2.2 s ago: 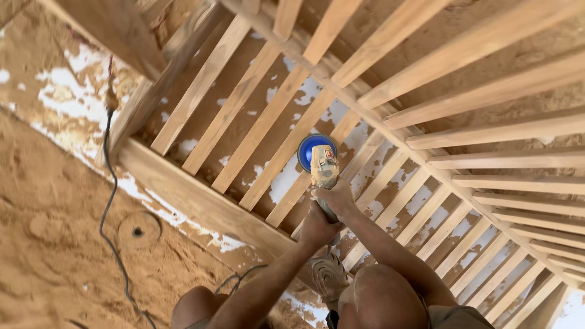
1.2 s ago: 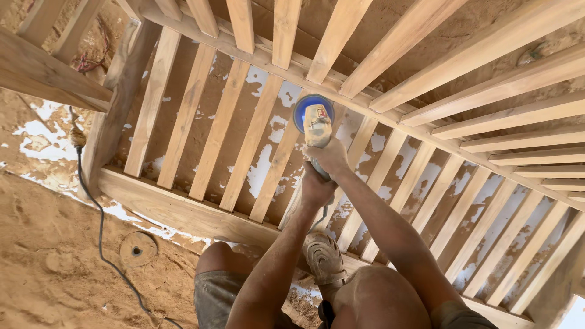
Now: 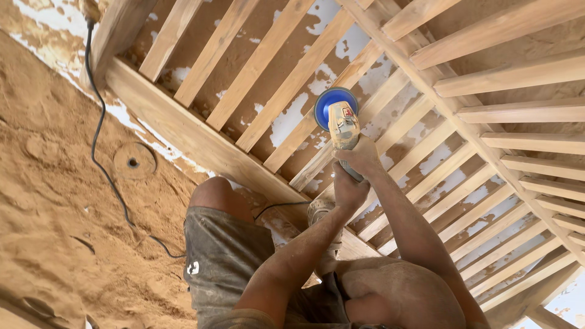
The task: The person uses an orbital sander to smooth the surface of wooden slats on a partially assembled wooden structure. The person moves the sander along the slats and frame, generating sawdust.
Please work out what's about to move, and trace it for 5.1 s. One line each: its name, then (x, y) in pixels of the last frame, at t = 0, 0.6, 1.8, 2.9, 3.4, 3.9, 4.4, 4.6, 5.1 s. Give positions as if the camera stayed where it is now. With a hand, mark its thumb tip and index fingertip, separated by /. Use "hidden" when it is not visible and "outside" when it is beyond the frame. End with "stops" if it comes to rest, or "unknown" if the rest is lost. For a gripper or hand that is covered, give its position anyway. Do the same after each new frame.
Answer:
corded sander with blue disc: (344, 129) (326, 157) (305, 163) (307, 160) (333, 140) (327, 155) (314, 166) (323, 154) (357, 91)
left hand: (372, 175)/(349, 164) (367, 186)/(342, 181) (364, 176)/(348, 169) (363, 183)/(338, 177) (375, 180)/(345, 169) (374, 184)/(353, 178) (365, 190)/(347, 182) (368, 188)/(345, 179) (377, 148)/(351, 133)
right hand: (337, 153)/(343, 139) (329, 182)/(334, 165) (319, 185)/(326, 162) (317, 185)/(325, 163) (332, 166)/(341, 146) (330, 180)/(336, 158) (322, 191)/(331, 168) (327, 179)/(333, 161) (345, 114)/(358, 100)

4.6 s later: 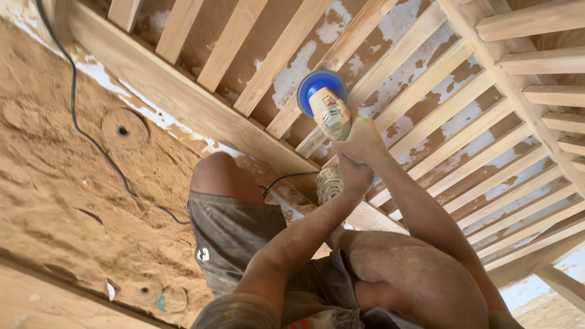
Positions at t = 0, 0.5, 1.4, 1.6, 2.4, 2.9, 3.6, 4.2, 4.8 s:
corded sander with blue disc: (330, 114) (373, 37) (321, 95) (314, 108) (363, 75) (315, 120) (372, 74) (316, 129) (396, 56)
left hand: (378, 153)/(353, 142) (391, 108)/(363, 90) (366, 141)/(337, 124) (362, 149)/(333, 135) (388, 136)/(361, 123) (365, 158)/(339, 146) (393, 140)/(366, 122) (370, 164)/(345, 153) (378, 145)/(362, 117)
right hand: (334, 143)/(341, 122) (358, 67)/(373, 49) (325, 127)/(334, 107) (320, 138)/(328, 120) (354, 108)/(364, 90) (323, 150)/(330, 129) (359, 106)/(370, 92) (327, 158)/(339, 140) (374, 74)/(379, 61)

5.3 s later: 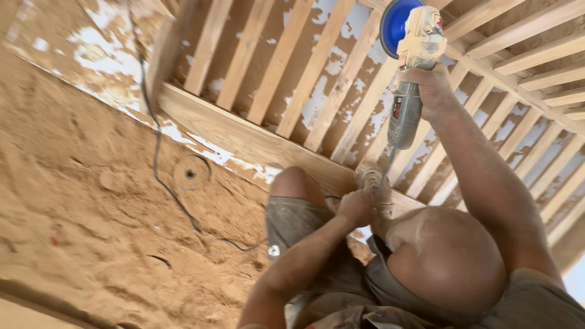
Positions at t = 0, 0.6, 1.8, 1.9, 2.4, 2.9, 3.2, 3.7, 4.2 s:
corded sander with blue disc: (416, 57) (359, 81) (324, 42) (325, 42) (329, 47) (337, 66) (332, 79) (339, 74) (325, 58)
left hand: (373, 209)/(367, 196) (358, 205)/(361, 191) (352, 89)/(329, 87) (354, 90)/(332, 88) (359, 93)/(336, 90) (376, 102)/(351, 104) (376, 111)/(349, 115) (378, 110)/(353, 110) (369, 87)/(346, 94)
right hand: (402, 75)/(403, 62) (353, 102)/(353, 94) (322, 63)/(322, 53) (323, 65)/(326, 55) (326, 71)/(326, 66) (340, 91)/(340, 84) (338, 101)/(337, 93) (341, 96)/(345, 87) (328, 81)/(324, 66)

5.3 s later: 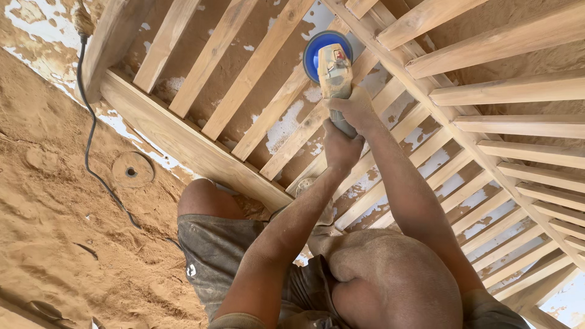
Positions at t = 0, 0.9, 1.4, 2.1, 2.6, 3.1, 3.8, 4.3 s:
corded sander with blue disc: (335, 75) (290, 141) (279, 149) (274, 141) (301, 122) (284, 143) (323, 111) (291, 141)
left hand: (364, 131)/(338, 124) (344, 162)/(316, 163) (337, 158)/(310, 161) (332, 154)/(309, 158) (351, 155)/(327, 154) (341, 158)/(316, 162) (367, 152)/(341, 151) (348, 160)/(321, 159)
right hand: (329, 105)/(330, 94) (299, 167)/(302, 148) (292, 172)/(294, 151) (286, 165)/(289, 144) (305, 152)/(312, 133) (297, 168)/(300, 147) (321, 140)/(328, 124) (302, 166)/(307, 146)

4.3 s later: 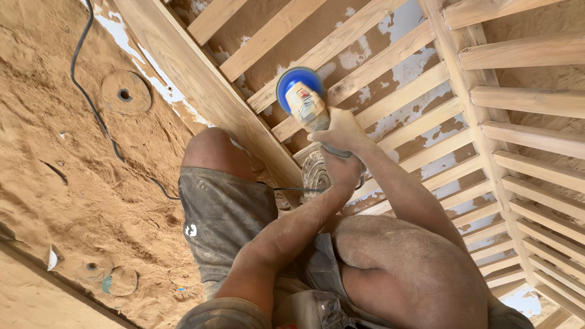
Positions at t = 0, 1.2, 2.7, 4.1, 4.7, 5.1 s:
corded sander with blue disc: (307, 109) (371, 66) outside (312, 46) (346, 11) (324, 29)
left hand: (363, 142)/(332, 135) (375, 132)/(352, 114) (343, 70)/(318, 50) (343, 108)/(317, 94) (357, 87)/(333, 72) (343, 99)/(318, 87)
right hand: (314, 137)/(322, 118) (354, 89)/(362, 80) (320, 8)/(326, 5) (306, 75)/(312, 64) (330, 40)/(332, 33) (312, 60)/(317, 54)

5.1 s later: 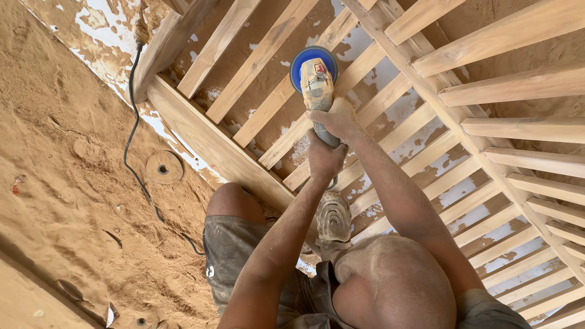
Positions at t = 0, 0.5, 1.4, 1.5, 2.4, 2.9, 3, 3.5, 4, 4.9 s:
corded sander with blue disc: (317, 88) (302, 106) (333, 70) (335, 61) (281, 119) (304, 121) (293, 127) (275, 137) (274, 125) (282, 133)
left hand: (345, 143)/(321, 135) (336, 156)/(310, 147) (354, 132)/(329, 121) (357, 123)/(331, 111) (324, 159)/(298, 156) (343, 162)/(318, 158) (338, 161)/(313, 158) (323, 164)/(300, 163) (321, 157)/(297, 156) (329, 164)/(303, 162)
right hand: (310, 115)/(316, 108) (299, 133)/(305, 122) (322, 94)/(324, 88) (320, 85)/(324, 79) (283, 145)/(290, 132) (301, 147)/(309, 134) (293, 153)/(303, 141) (278, 163)/(287, 144) (274, 153)/(283, 134) (285, 159)/(292, 141)

